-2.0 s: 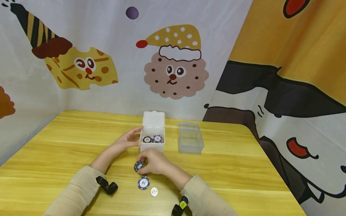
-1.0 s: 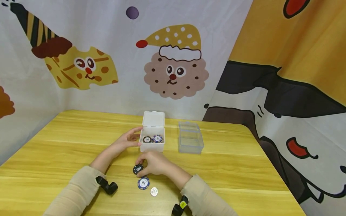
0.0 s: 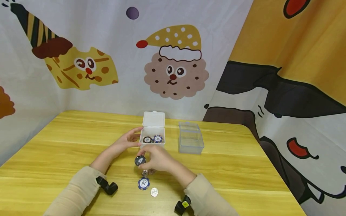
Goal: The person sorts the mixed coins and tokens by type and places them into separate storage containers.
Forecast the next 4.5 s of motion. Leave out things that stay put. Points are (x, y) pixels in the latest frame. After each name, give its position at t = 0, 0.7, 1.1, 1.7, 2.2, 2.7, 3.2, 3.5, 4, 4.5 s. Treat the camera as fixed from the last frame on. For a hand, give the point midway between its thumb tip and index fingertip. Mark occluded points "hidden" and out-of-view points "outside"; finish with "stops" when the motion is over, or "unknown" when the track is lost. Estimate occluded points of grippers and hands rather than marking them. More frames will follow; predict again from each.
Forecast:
black poker chip: (140, 161) (148, 143) (153, 135) (157, 133) (156, 138) stops
right hand: (138, 163) (146, 145) (152, 137) (156, 133) (156, 134) (155, 135) (151, 141) (149, 149) (146, 165) (144, 178)

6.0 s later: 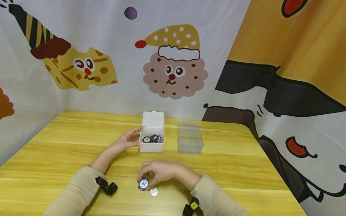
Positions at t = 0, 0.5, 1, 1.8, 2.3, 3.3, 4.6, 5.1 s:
blue and white poker chip: (143, 184) (144, 184) (144, 180) (153, 152) (156, 138) (156, 135) (157, 138) (157, 138)
right hand: (143, 187) (143, 186) (144, 184) (152, 154) (155, 140) (155, 136) (160, 133) (172, 133)

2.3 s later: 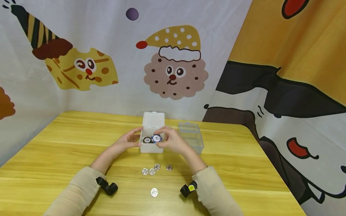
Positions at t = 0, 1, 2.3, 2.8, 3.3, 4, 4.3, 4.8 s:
right hand: (155, 140) (156, 136) (160, 133) (172, 133) (186, 132) (202, 130) (205, 132) (205, 136)

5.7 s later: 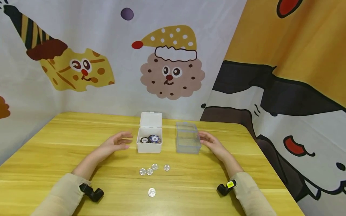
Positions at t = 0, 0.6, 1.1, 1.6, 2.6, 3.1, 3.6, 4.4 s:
silver coin: (143, 172) (143, 172) (143, 172) (143, 172) (142, 171) (141, 172) (144, 170) (164, 164)
left hand: (130, 140) (132, 157) (138, 165) (142, 171) (144, 174) (142, 172) (143, 169) (163, 163)

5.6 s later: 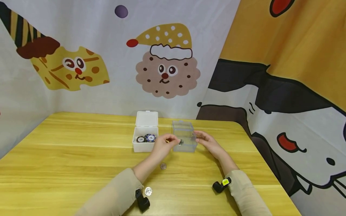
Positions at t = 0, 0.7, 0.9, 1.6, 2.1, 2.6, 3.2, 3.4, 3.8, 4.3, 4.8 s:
silver coin: (181, 142) (185, 136) (185, 134) (181, 133) (179, 142) stops
left hand: (180, 142) (184, 135) (184, 133) (181, 133) (181, 133) (184, 131) (182, 132) (182, 135) (181, 142) (175, 153) (168, 162)

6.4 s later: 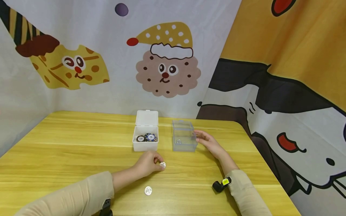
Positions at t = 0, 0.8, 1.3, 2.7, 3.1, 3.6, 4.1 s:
silver coin: (163, 165) (167, 167) (175, 157) (185, 136) (184, 133) (182, 134) hidden
left hand: (164, 168) (168, 166) (175, 156) (184, 135) (183, 132) stops

